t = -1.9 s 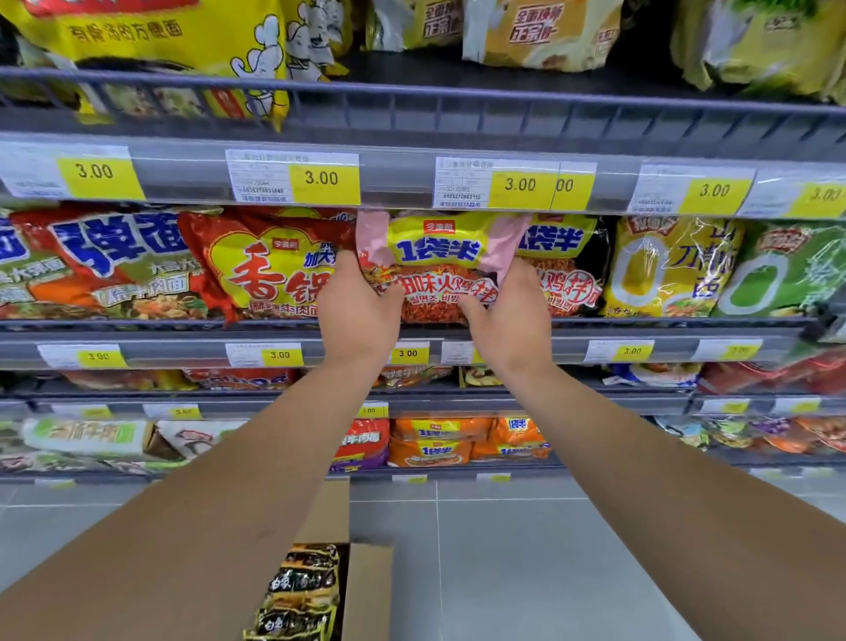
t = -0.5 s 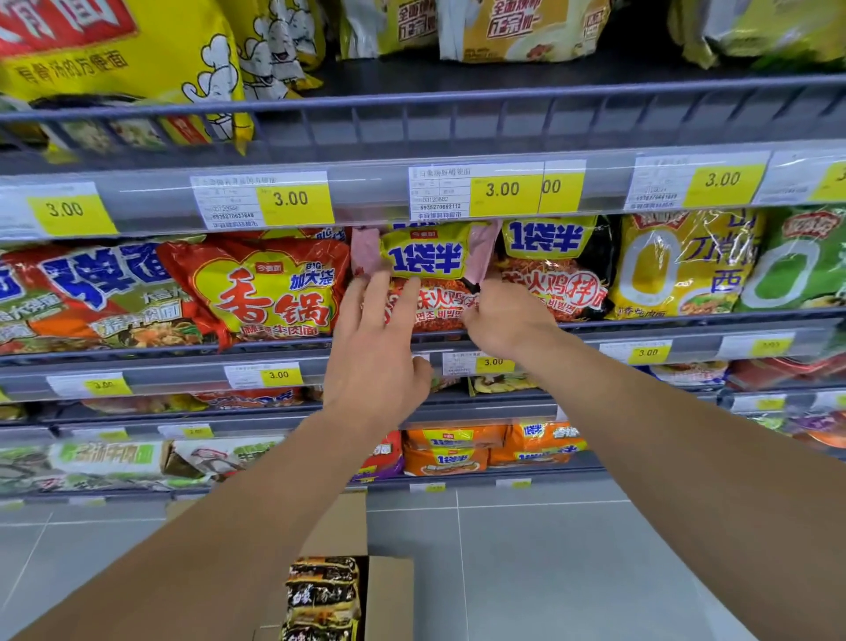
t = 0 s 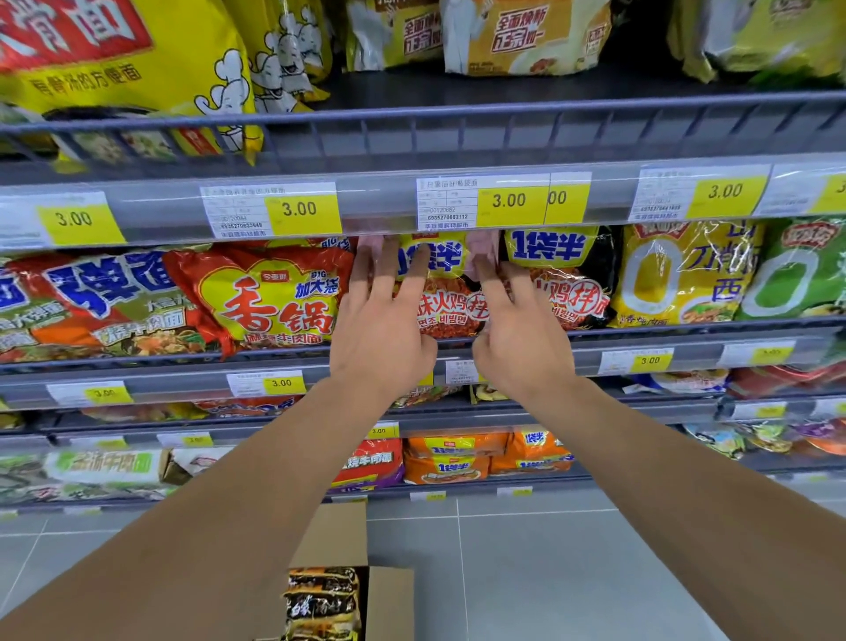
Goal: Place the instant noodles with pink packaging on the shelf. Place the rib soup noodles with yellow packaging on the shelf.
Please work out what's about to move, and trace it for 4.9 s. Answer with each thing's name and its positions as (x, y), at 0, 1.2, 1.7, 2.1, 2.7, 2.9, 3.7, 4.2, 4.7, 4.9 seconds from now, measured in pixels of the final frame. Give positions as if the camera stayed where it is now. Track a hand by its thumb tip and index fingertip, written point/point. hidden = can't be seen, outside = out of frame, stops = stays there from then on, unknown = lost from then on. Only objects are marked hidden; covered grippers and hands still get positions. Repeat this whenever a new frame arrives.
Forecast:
yellow and black rib soup noodle packet: hidden (338, 639) (338, 639) (338, 639) (338, 639) (321, 632) outside (253, 640) outside outside
left hand: (425, 334)/(419, 248) outside/(212, 627) outside outside outside outside outside outside outside unknown
right hand: (483, 334)/(484, 257) outside outside outside outside outside/(300, 625) outside outside outside unknown

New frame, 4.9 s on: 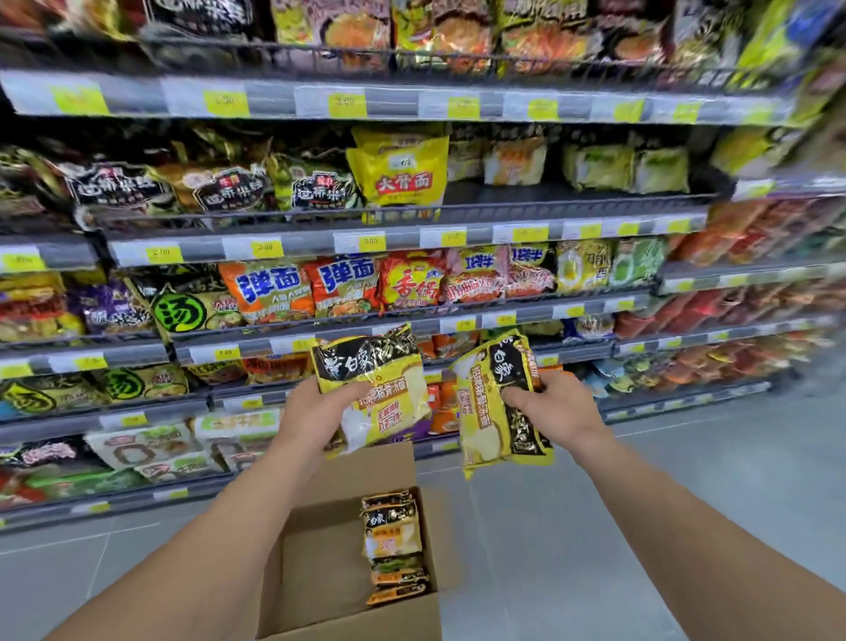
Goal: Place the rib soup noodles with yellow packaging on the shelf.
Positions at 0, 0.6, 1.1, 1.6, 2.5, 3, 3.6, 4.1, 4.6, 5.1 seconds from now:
yellow and black rib soup noodle packet: (375, 385) (548, 360) (598, 269) (620, 207) (628, 192) (608, 199) (504, 205) (515, 212) (558, 175) (535, 181)
yellow and black rib soup noodle packet: (502, 403) (670, 386) (730, 298) (717, 221) (652, 199) (631, 180) (543, 198) (565, 197) (547, 152) (532, 160)
left hand: (373, 377)/(354, 381) (575, 356)/(556, 356) (637, 252)/(592, 261) (648, 192)/(625, 200) (659, 177)/(629, 182) (622, 187)/(618, 178) (531, 181)/(469, 191) (531, 189)/(502, 204) (563, 169)/(561, 151) (539, 180)/(525, 167)
right hand: (503, 389)/(516, 407) (736, 381)/(745, 396) (786, 282)/(786, 289) (770, 201)/(767, 195) (714, 198)/(700, 178) (687, 168)/(682, 149) (594, 191)/(583, 172) (617, 186)/(611, 184) (607, 153)/(609, 173) (584, 164)/(585, 155)

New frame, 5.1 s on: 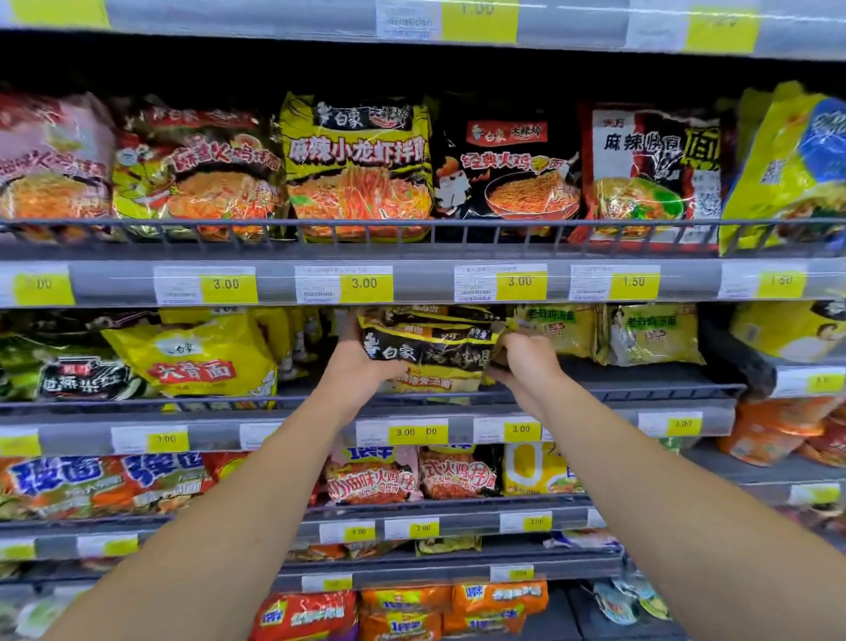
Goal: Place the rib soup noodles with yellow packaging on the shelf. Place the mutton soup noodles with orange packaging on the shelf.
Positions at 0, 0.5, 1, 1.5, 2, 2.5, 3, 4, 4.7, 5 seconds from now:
yellow and black rib soup noodle packet: (426, 357) (394, 352) (353, 350) (355, 350) (348, 351) (349, 330) stops
left hand: (413, 366)/(386, 348) (384, 341)/(350, 326) (345, 374)/(321, 348) (341, 388)/(322, 352) (336, 406)/(320, 368) (284, 521)/(281, 500) outside outside outside outside
right hand: (496, 339)/(492, 327) (402, 355)/(446, 315) (375, 344)/(396, 319) (390, 365)/(391, 364) (385, 390)/(407, 372) (352, 565)/(369, 519) outside outside outside outside

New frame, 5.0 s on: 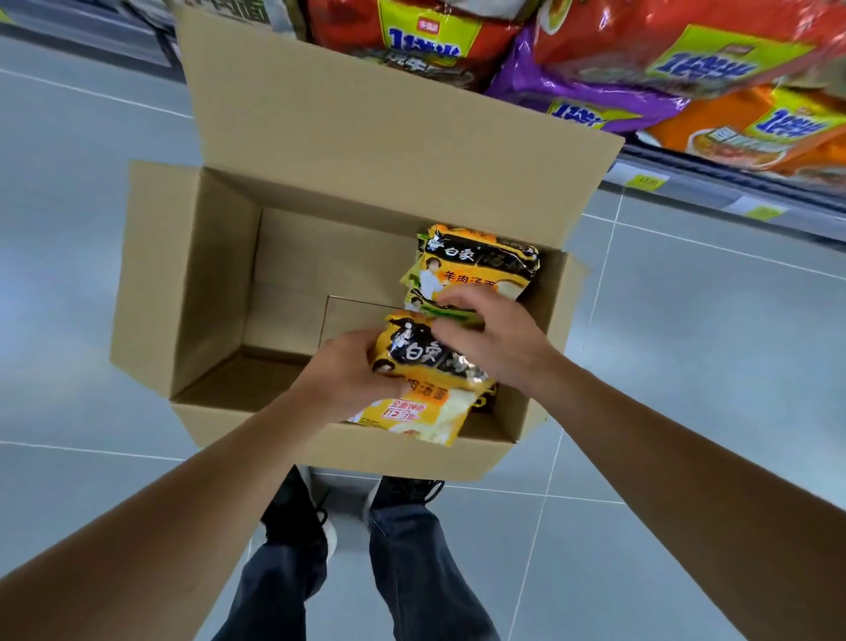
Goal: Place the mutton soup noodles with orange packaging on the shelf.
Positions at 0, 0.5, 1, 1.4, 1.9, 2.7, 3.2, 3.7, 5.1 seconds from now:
orange and black mutton soup noodle packet: (423, 377) (342, 354) (216, 422) hidden hidden hidden hidden hidden hidden
orange and black mutton soup noodle packet: (473, 264) (461, 293) (544, 349) hidden hidden hidden hidden hidden hidden
left hand: (405, 388)/(403, 361) (335, 367)/(318, 347) (194, 469)/(162, 418) unknown
right hand: (435, 325)/(437, 301) (490, 303)/(489, 270) (580, 363)/(635, 348) unknown

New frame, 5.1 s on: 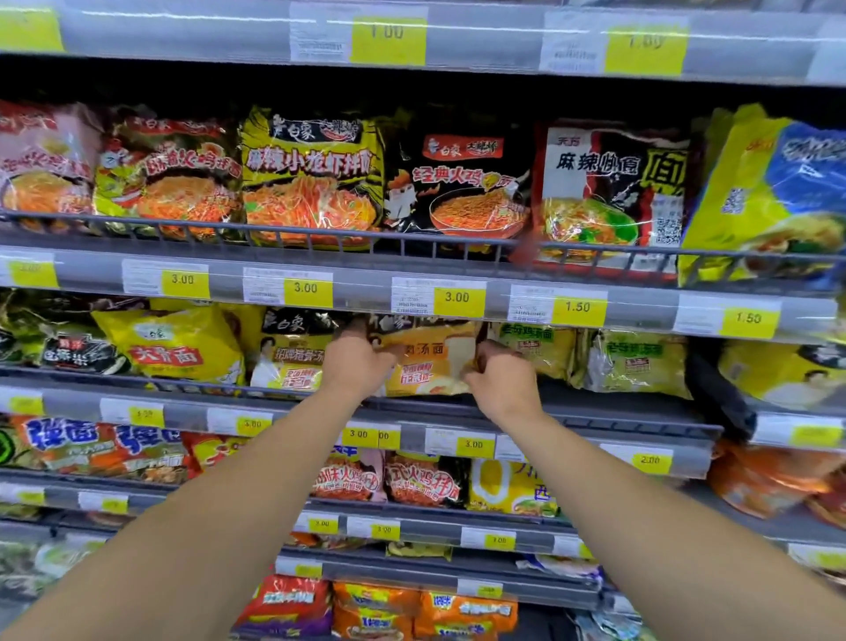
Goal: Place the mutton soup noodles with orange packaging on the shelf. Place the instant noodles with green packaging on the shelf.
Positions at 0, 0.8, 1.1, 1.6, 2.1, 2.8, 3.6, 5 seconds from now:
left hand: (402, 343)/(376, 341) (392, 377)/(386, 355) (364, 410)/(369, 382) outside outside outside outside outside
right hand: (468, 370)/(474, 366) (455, 382)/(482, 373) (437, 436)/(466, 405) outside outside outside outside outside

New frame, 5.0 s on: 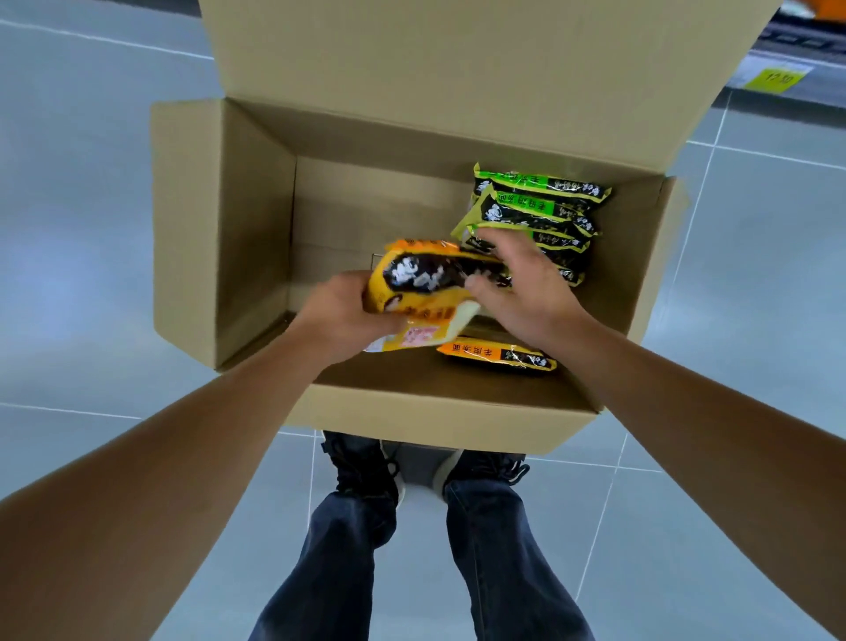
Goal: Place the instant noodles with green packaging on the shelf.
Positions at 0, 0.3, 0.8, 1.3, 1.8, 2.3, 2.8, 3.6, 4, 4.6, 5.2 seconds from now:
orange and black mutton soup noodle packet: (426, 293) (374, 306) (373, 292) hidden hidden hidden hidden hidden hidden hidden hidden
orange and black mutton soup noodle packet: (497, 354) (474, 345) (491, 318) outside hidden hidden hidden hidden hidden hidden hidden
left hand: (403, 321)/(393, 298) (368, 324)/(347, 327) (370, 316)/(349, 322) unknown
right hand: (470, 274)/(473, 234) (481, 368)/(486, 328) (504, 329)/(524, 315) outside unknown

